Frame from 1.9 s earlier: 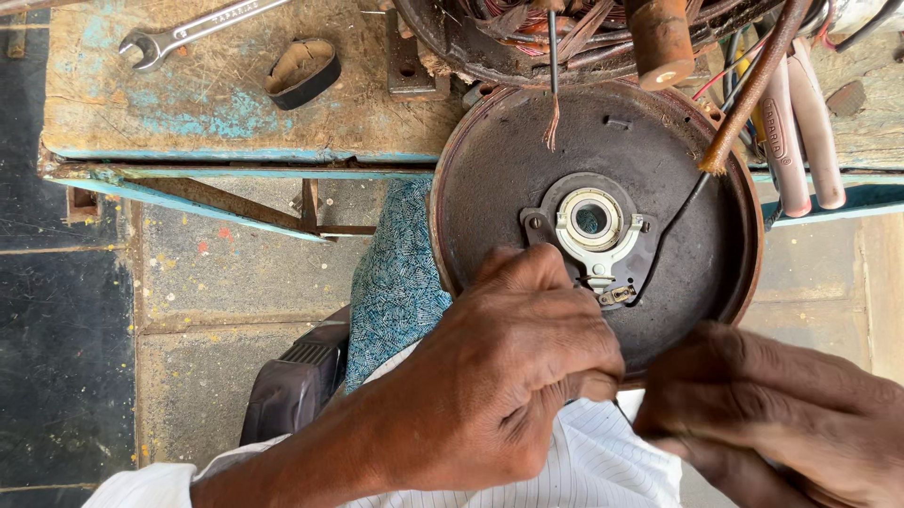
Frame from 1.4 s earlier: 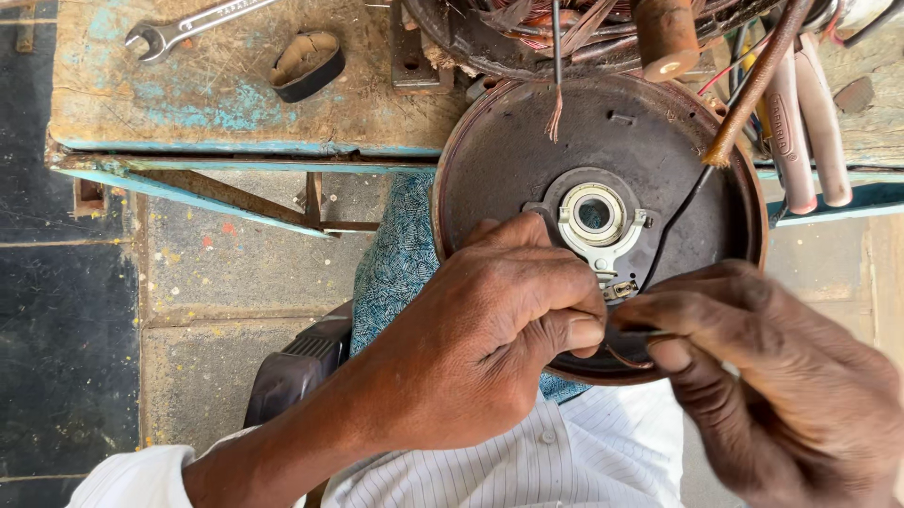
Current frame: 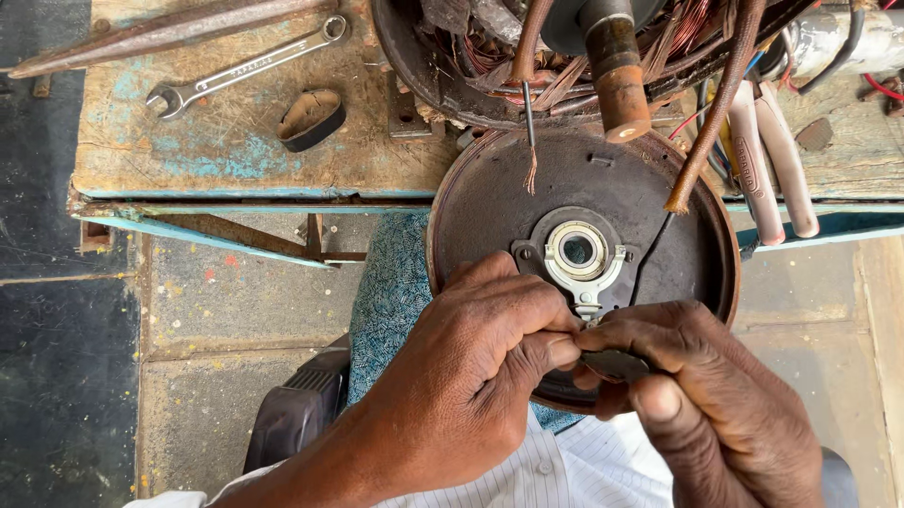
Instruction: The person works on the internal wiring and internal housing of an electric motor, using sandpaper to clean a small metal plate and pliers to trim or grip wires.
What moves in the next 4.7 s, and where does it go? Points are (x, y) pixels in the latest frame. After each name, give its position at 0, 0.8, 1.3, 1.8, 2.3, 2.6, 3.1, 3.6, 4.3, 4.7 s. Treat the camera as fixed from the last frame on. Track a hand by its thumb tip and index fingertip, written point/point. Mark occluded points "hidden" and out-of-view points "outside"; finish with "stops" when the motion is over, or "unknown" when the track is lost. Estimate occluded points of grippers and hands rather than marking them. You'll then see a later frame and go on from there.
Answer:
small piece of grey-green sandpaper: (616, 364) (707, 381) (620, 344) (666, 386) (636, 341) (636, 359) (684, 324) (610, 345) (701, 331) (623, 337)
short black wire with bare copper end: hidden (577, 342) (583, 361) (602, 405) (586, 355) (583, 354) (578, 352) (565, 336) (560, 328) (573, 348)
left hand: (570, 345)/(558, 358) (552, 313)/(538, 320) (561, 375)/(568, 371) (530, 391)/(557, 397) (535, 373)/(553, 361) (534, 372)/(554, 370) (557, 352)/(553, 353) (552, 352)/(550, 351) (544, 338)/(540, 334) (539, 351)/(544, 361)
right hand: (622, 389)/(596, 338) (684, 406)/(665, 368) (611, 385)/(589, 328) (669, 421)/(664, 402) (611, 381)/(605, 328) (589, 378)/(609, 351) (657, 370)/(655, 323) (567, 355)/(583, 331) (680, 355)/(674, 321) (643, 358)/(614, 295)

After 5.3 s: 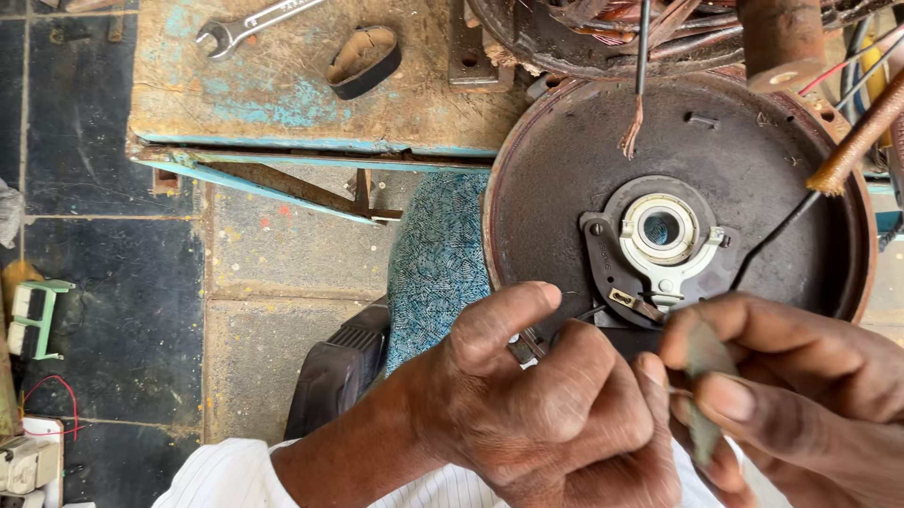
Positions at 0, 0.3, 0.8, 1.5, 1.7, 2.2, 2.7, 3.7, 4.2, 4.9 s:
small piece of grey-green sandpaper: (703, 370) (823, 343) (697, 346) (790, 400) (811, 412) (703, 358) (794, 346) (799, 315) (726, 354) (741, 315)
short black wire with bare copper end: (672, 391) (641, 356) (648, 352) (656, 364) (658, 368) (650, 346) (646, 336) (674, 383) (671, 352) (656, 313)
left hand: (600, 374)/(608, 400) (597, 364)/(611, 362) (615, 383)/(642, 336) (586, 365)/(637, 394) (599, 359)/(627, 357) (635, 355)/(631, 349) (585, 346)/(617, 334) (632, 402)/(642, 380) (625, 377)/(661, 349) (623, 309)/(635, 309)
right hand: (720, 381)/(693, 353) (789, 325)/(770, 299) (653, 367)/(681, 332) (745, 438)/(747, 393) (785, 361)/(790, 316) (641, 370)/(672, 333) (754, 368)/(764, 342) (784, 341)/(777, 294) (655, 368)/(690, 329) (784, 335)/(738, 300)

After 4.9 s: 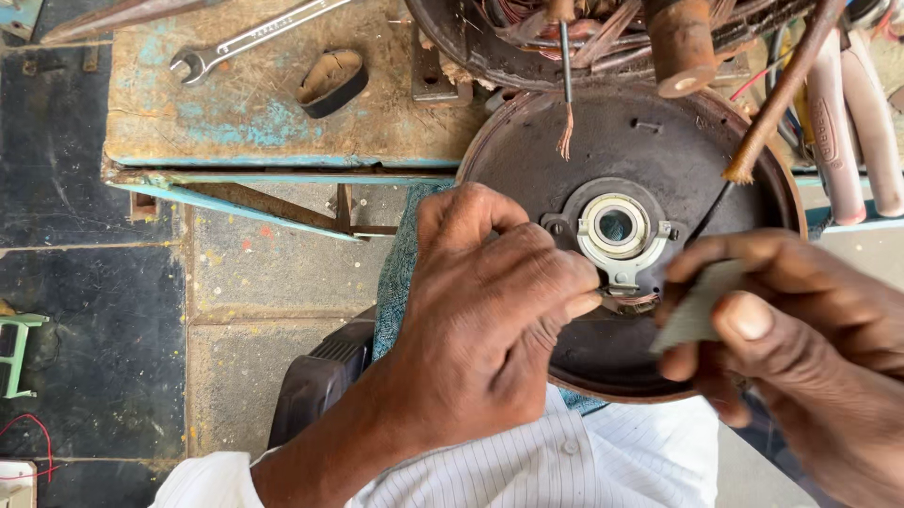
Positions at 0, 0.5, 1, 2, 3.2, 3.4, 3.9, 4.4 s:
small piece of grey-green sandpaper: (699, 305) (686, 289) (712, 352) (683, 284) (695, 289) (742, 357) (697, 270) (683, 274)
short black wire with bare copper end: (613, 301) (645, 311) (638, 302) (626, 286) (627, 296) (557, 292) (634, 287) (631, 296)
left hand: (584, 299)/(593, 298) (627, 336)/(628, 324) (622, 322)/(644, 331) (595, 277)/(619, 273) (610, 289)/(606, 292) (589, 242)/(592, 273) (619, 301)/(609, 292) (618, 317)/(611, 307)
right hand: (737, 320)/(697, 292) (677, 315)/(655, 275) (720, 363)/(684, 341) (634, 313)/(643, 283) (649, 327)/(655, 291) (678, 359)/(681, 332) (657, 314)/(645, 253) (651, 305)/(644, 274)

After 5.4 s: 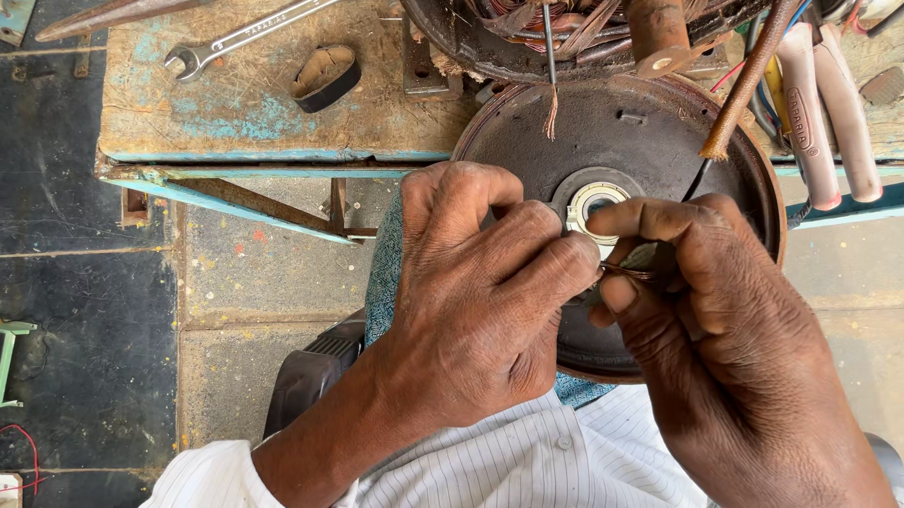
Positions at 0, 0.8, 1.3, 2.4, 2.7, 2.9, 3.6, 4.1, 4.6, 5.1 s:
small piece of grey-green sandpaper: (650, 264) (660, 310) (641, 265) (687, 241) (700, 224) (691, 228) (675, 226) (636, 253) (695, 275) (648, 332)
short black wire with bare copper end: (610, 268) (606, 297) (606, 281) (568, 289) (566, 289) (564, 288) (608, 272) (592, 271) (616, 299) (595, 306)
left hand: (567, 294)/(588, 267) (553, 273)/(574, 287) (593, 276)/(591, 268) (575, 246)/(566, 245) (575, 251)/(565, 252) (574, 253)/(562, 254) (590, 260)/(574, 266) (596, 275)/(578, 274) (593, 292)/(586, 295) (586, 294)/(578, 298)
right hand: (606, 290)/(608, 237) (652, 349)/(630, 284) (594, 312)/(615, 212) (691, 240)/(666, 197) (694, 236)/(664, 195) (697, 231)/(658, 212) (644, 291)/(656, 177) (606, 295)/(623, 251) (664, 338)/(675, 282) (608, 368)/(629, 340)

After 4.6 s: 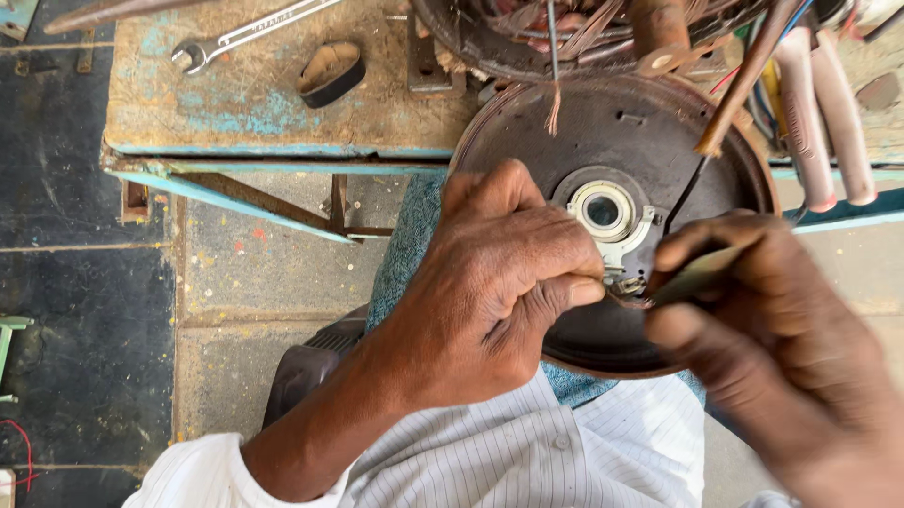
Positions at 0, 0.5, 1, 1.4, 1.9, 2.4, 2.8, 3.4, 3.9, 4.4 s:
small piece of grey-green sandpaper: (696, 275) (650, 331) (717, 240) (718, 156) (672, 112) (739, 103) (776, 101) (786, 144) (827, 284) (761, 163)
short black wire with bare copper end: (621, 296) (601, 304) (557, 301) stops
brown-sleeved motor lead with bare copper end: (552, 45) (552, 45) (552, 45) (552, 45) outside outside outside outside outside outside
left hand: (597, 290)/(590, 293) (590, 292)/(582, 297) (559, 248)/(571, 209) (476, 148)/(531, 94) (580, 92)/(597, 39) (669, 138)/(673, 93) (691, 133)/(690, 85) (702, 189)/(697, 135) (625, 167)/(669, 158) (681, 197)/(673, 150)
right hand: (665, 337)/(676, 282) (610, 367)/(631, 339) (697, 262)/(676, 232) (689, 195)/(683, 143) (658, 133)/(639, 118) (735, 145)/(708, 76) (803, 138)/(775, 87) (717, 194)/(742, 138) (822, 269)/(807, 257) (673, 230)/(728, 143)

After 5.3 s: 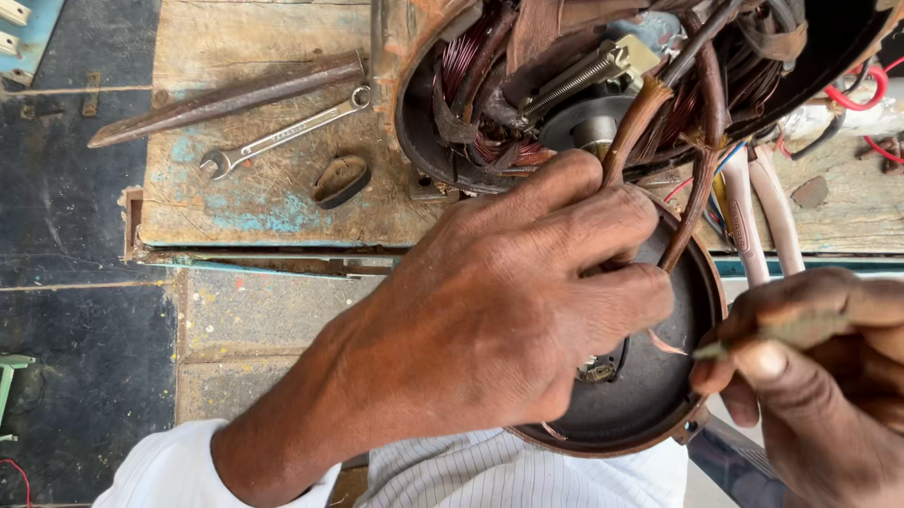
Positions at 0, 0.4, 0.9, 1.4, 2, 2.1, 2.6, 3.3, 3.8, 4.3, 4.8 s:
small piece of grey-green sandpaper: (784, 333) (691, 294) (710, 422) (700, 298) (655, 344) (651, 359) (645, 389) (674, 343) (770, 347) (622, 335) (709, 316)
brown-sleeved motor lead with bare copper end: (616, 162) (603, 164) (565, 121) (585, 154) (587, 162) (589, 162) (610, 162) (600, 155) (580, 137) (592, 158) (580, 141)
left hand: (600, 320)/(631, 312) (624, 339)/(623, 309) (579, 254)/(609, 257) (580, 300)/(626, 286) (598, 304)/(623, 295) (598, 301)/(618, 300) (602, 322)/(585, 318) (618, 303)/(599, 302) (600, 302)/(591, 290) (578, 296)/(688, 260) (550, 284)/(602, 289)
right hand: (742, 367)/(744, 333) (700, 330)/(674, 260) (661, 399)/(729, 311) (700, 316)/(708, 263) (637, 330)/(662, 306) (637, 338)/(662, 310) (666, 385)/(642, 350) (635, 336)/(666, 316) (686, 350)/(733, 318) (663, 306)/(641, 242) (743, 324)/(758, 276)

